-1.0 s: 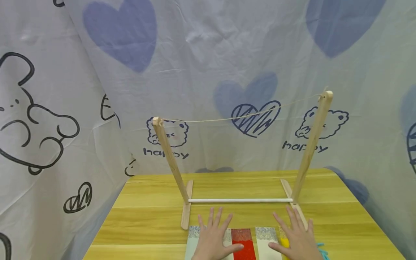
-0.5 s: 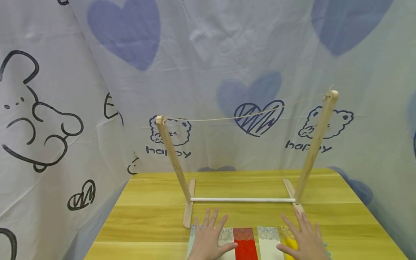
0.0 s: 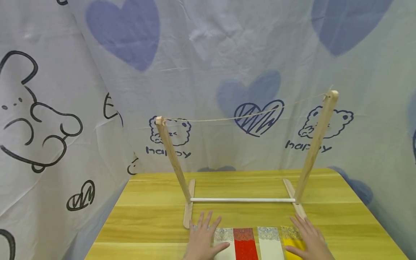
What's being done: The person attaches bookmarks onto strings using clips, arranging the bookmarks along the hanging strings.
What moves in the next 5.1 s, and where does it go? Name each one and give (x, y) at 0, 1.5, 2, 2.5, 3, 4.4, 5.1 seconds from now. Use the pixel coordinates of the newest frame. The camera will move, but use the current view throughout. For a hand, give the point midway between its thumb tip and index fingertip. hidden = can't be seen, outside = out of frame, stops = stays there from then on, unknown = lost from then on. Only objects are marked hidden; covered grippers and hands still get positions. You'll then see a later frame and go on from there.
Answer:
blue clothespin: hidden (319, 248) (322, 245) (320, 246) (320, 245) (318, 244) (321, 240)
left hand: (223, 225) (206, 241) (206, 242) (206, 242) (205, 241) (204, 236) (203, 234)
right hand: (281, 225) (309, 237) (314, 238) (314, 240) (311, 239) (313, 239) (315, 233)

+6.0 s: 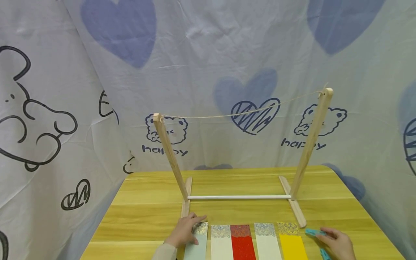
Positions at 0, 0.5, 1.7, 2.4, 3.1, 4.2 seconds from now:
pale green bookmark with blue patterned ends: (196, 248) (197, 247) (196, 238) (197, 228) (199, 219) (197, 206)
blue clothespin: (315, 233) (315, 231) (308, 223) (297, 215) (285, 205) (265, 184)
left hand: (202, 224) (200, 218) (194, 203) (192, 192) (193, 184) (190, 174)
right hand: (309, 226) (310, 224) (305, 214) (297, 208) (285, 199) (264, 179)

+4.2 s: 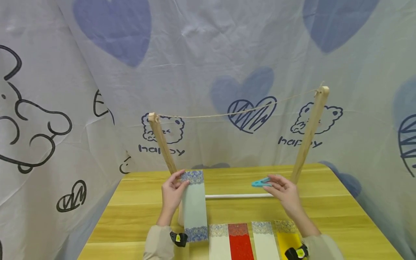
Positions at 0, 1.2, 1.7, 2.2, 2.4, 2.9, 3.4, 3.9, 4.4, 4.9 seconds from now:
pale green bookmark with blue patterned ends: (194, 206) (194, 196) (195, 186) (192, 177) (190, 174) (190, 169) (189, 165) (188, 162) (186, 161) (185, 159)
blue clothespin: (262, 183) (240, 164) (232, 147) (220, 130) (215, 119) (203, 112) (192, 114) (191, 116) (187, 121) (186, 122)
left hand: (187, 174) (185, 164) (185, 156) (181, 148) (179, 146) (177, 140) (175, 137) (175, 135) stops
right hand: (261, 178) (242, 161) (236, 146) (225, 130) (220, 121) (208, 114) (199, 115) (198, 115) (193, 119) (192, 119)

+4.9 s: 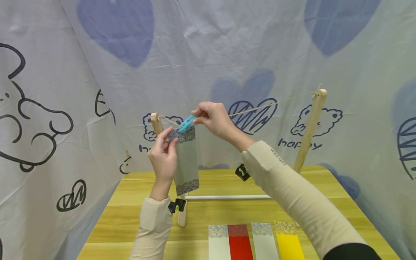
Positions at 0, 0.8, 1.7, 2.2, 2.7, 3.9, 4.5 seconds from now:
left hand: (175, 132) (173, 132) (175, 137) (179, 142) (180, 149) (188, 167) (196, 181)
right hand: (194, 120) (187, 117) (201, 116) (209, 120) (221, 128) (263, 156) (277, 176)

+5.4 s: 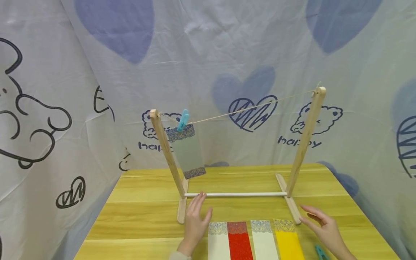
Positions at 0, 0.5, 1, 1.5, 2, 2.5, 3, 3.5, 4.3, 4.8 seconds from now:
left hand: (208, 197) (214, 207) (220, 219) (219, 228) (219, 229) (219, 233) (219, 240) stops
right hand: (296, 207) (305, 223) (312, 236) (314, 240) (313, 244) (312, 244) (313, 240) stops

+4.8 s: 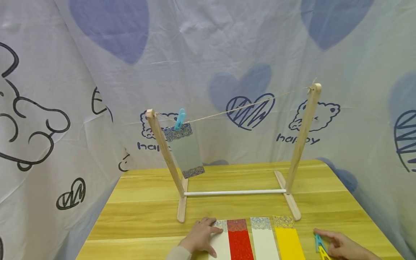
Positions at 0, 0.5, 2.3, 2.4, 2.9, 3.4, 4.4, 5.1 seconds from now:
blue clothespin: (319, 242) (318, 242) (318, 235) (318, 235) (319, 228) (317, 226) (311, 224) (288, 230)
left hand: (219, 237) (218, 236) (216, 227) (215, 226) (213, 224) (211, 219) (206, 209) (210, 207)
right hand: (313, 234) (309, 235) (309, 228) (310, 227) (309, 221) (307, 217) (302, 217) (301, 217)

